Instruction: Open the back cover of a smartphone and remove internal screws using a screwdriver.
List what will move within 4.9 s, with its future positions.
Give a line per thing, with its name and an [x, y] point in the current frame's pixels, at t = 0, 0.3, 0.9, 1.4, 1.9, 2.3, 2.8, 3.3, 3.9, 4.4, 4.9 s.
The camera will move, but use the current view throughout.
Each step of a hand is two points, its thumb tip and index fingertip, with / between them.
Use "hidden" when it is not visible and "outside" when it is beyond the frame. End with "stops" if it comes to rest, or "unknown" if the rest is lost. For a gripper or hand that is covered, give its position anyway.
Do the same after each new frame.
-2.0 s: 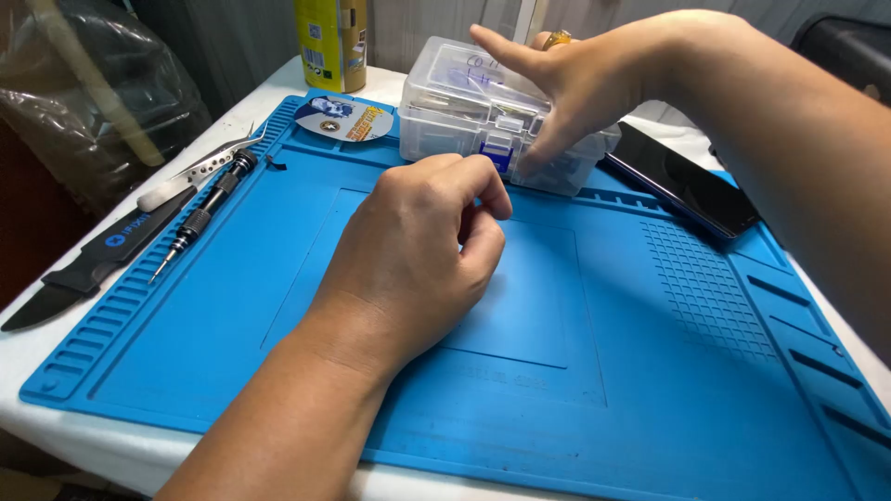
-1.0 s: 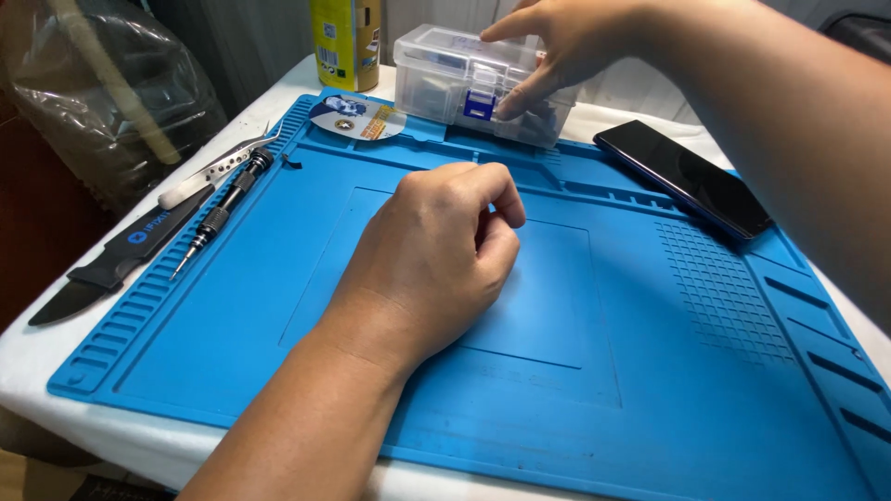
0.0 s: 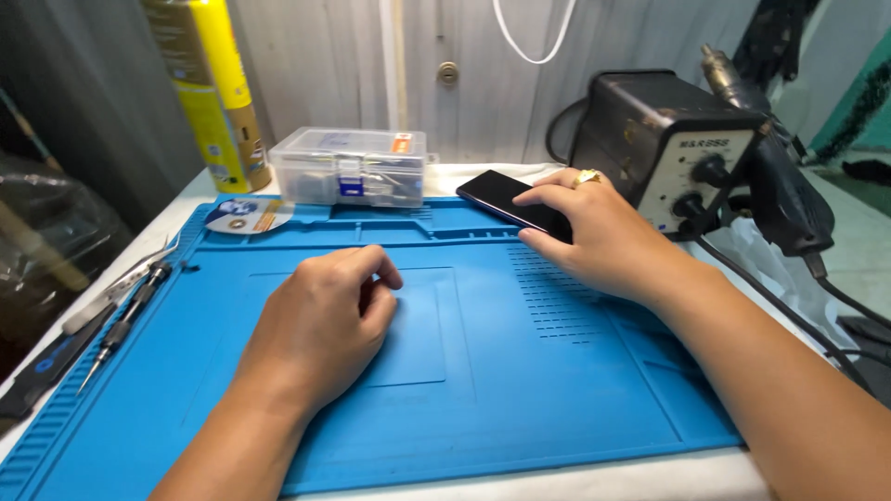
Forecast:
dark blue Samsung smartphone: [521, 203] [521, 203] [521, 203] [521, 203] [521, 203] [521, 203] [521, 203] [521, 203] [521, 203] [521, 203] [542, 164]
left hand: [379, 295]/[389, 297] [382, 301]/[396, 299] [432, 246]/[444, 237] [394, 271]/[408, 261] [422, 235]/[435, 223] [407, 240]/[432, 240] [464, 125]/[465, 136] [451, 130]/[460, 140] [449, 176]/[467, 186] [449, 177]/[463, 183] [428, 203]/[449, 206]
right hand: [527, 239]/[521, 208] [533, 247]/[531, 215] [549, 197]/[543, 154] [516, 185]/[505, 151] [541, 202]/[533, 185] [538, 207]/[524, 193] [491, 183]/[480, 181] [509, 187]/[499, 193] [498, 200]/[492, 194] [508, 201]/[513, 196] [530, 185]/[543, 141]

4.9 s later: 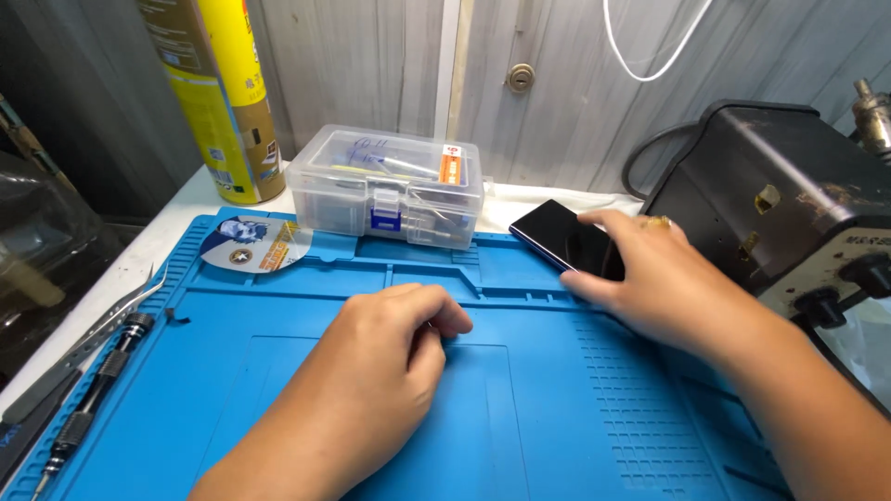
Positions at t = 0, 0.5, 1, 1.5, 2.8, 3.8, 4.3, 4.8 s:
dark blue Samsung smartphone: [582, 248] [539, 301] [523, 424] outside [516, 403] stops
thin pry card with bearded face print: [255, 244] [255, 244] [255, 244] [255, 244] [237, 242] [402, 364] [400, 367] [412, 355]
left hand: [433, 340]/[461, 343] [379, 389]/[412, 387] [408, 417]/[385, 361] [399, 427]/[349, 354] [207, 258]/[183, 250] [409, 411]/[396, 380] [406, 410]/[398, 382] [440, 412]/[417, 344]
right hand: [567, 285]/[586, 221] [547, 349]/[549, 273] [548, 337]/[454, 362] [517, 425]/outside [611, 279]/[543, 300] [613, 274]/[568, 295] [612, 275]/[564, 293] [622, 270]/[560, 292]

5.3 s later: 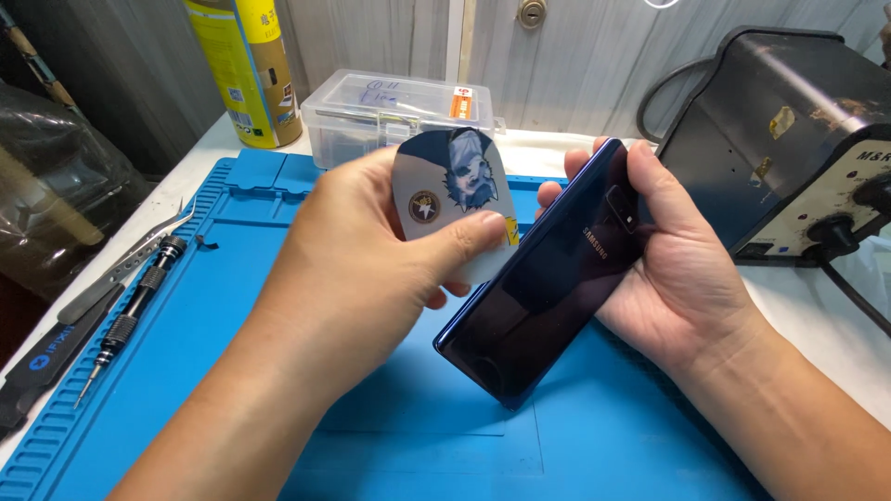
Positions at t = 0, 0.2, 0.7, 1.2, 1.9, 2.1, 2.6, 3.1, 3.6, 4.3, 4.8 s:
dark blue Samsung smartphone: [543, 276] [541, 273] [540, 276] [545, 276] [556, 276] [558, 274] [560, 273] [469, 305] [472, 314] [478, 304] [475, 317]
thin pry card with bearded face print: [452, 199] [454, 202] [440, 237] [402, 277] [376, 294] [404, 277] [440, 260] [388, 199] [366, 212] [368, 219] [363, 237]
left hand: [497, 231]/[475, 205] [493, 245]/[482, 227] [474, 281]/[468, 268] [442, 323]/[436, 304] [484, 347]/[467, 320] [474, 330]/[459, 305] [476, 332]/[455, 270] [397, 267]/[416, 230] [386, 244]/[391, 258] [393, 245]/[397, 261] [392, 264]/[391, 280]
right hand: [641, 147]/[586, 156] [639, 148]/[584, 155] [645, 146]/[584, 159] [651, 144]/[585, 154] [650, 147]/[597, 160] [653, 140]/[599, 155] [659, 143]/[610, 154] [466, 377]/[438, 229] [451, 405]/[452, 255] [455, 379]/[468, 246] [456, 397]/[460, 262]

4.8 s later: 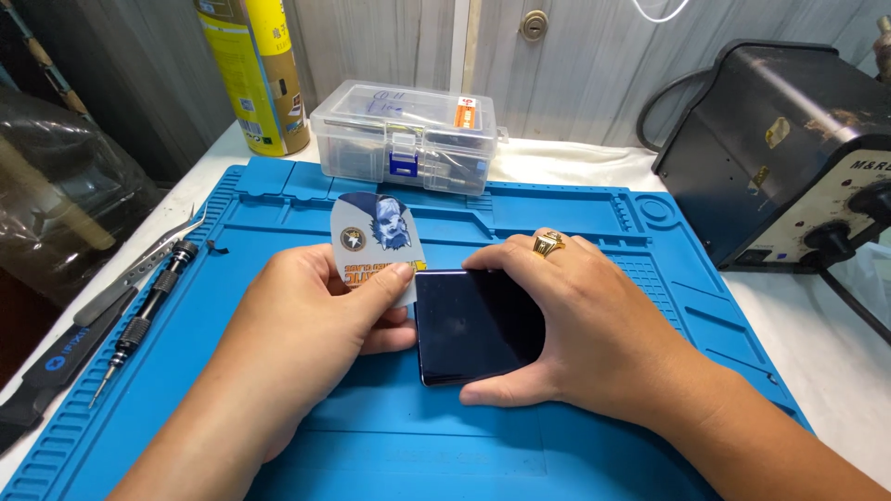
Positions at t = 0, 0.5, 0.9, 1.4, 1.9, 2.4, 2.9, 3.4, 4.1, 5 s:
dark blue Samsung smartphone: [484, 324] [484, 325] [483, 329] [480, 332] [480, 335] [477, 337] [478, 339] [478, 336] [477, 336] [518, 272]
thin pry card with bearded face print: [377, 246] [363, 254] [353, 268] [363, 261] [362, 266] [362, 272] [361, 278] [362, 281] [362, 289] [426, 207]
left hand: [404, 272]/[402, 288] [398, 284]/[399, 294] [398, 292]/[396, 302] [397, 299]/[390, 309] [397, 310]/[392, 319] [395, 318]/[393, 326] [395, 322]/[394, 333] [395, 329]/[396, 337] [397, 335]/[399, 345] outside
right hand: [466, 404]/[470, 271] [460, 402]/[469, 269] [458, 406]/[466, 270] [460, 409]/[466, 270] [455, 416]/[465, 271] [456, 418]/[462, 273] [458, 416]/[463, 275] [457, 417]/[464, 274] [459, 414]/[467, 272] [495, 335]/[516, 221]

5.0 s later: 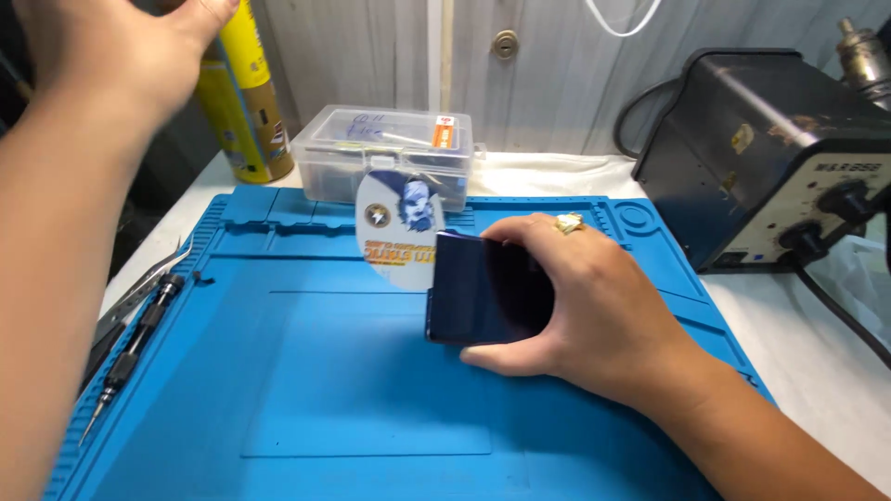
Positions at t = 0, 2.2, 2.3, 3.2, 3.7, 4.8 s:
dark blue Samsung smartphone: [494, 289] [486, 311] [483, 315] [476, 327] [475, 327] [486, 296]
thin pry card with bearded face print: [400, 231] [392, 260] [389, 264] [376, 274] [374, 275] [372, 290]
tall yellow spray can: [239, 89] hidden hidden [195, 89] stops
right hand: [475, 354]/[489, 239] [468, 376]/[477, 264] [465, 379]/[474, 262] [463, 399]/[463, 274] [462, 398]/[463, 275] [466, 359]/[481, 240]

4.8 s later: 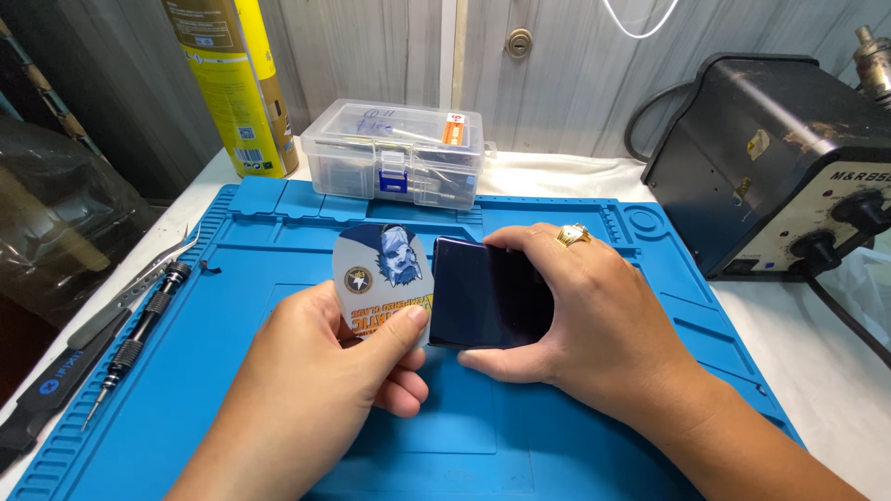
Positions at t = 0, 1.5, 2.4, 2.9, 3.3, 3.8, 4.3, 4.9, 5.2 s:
dark blue Samsung smartphone: [494, 295] [531, 283] [544, 264] [543, 271] [547, 273] [540, 276] [537, 278] stops
thin pry card with bearded face print: [383, 285] [426, 240] [485, 256] [452, 260] [437, 285] [418, 294] [450, 289] [397, 325] [436, 317]
left hand: [419, 312]/[414, 325] [479, 283]/[468, 275] [495, 324]/[501, 313] [465, 318]/[467, 312] [459, 340]/[458, 327] [458, 332]/[445, 334] [460, 349]/[461, 349] [443, 367]/[428, 357] [438, 375]/[443, 377]
right hand: [473, 358]/[492, 240] [577, 160]/[526, 150] [525, 119]/[580, 120] [579, 125]/[572, 157] [578, 128]/[578, 162] [580, 130]/[573, 162] [566, 128]/[567, 161] [574, 123]/[573, 161] [555, 125]/[566, 162]

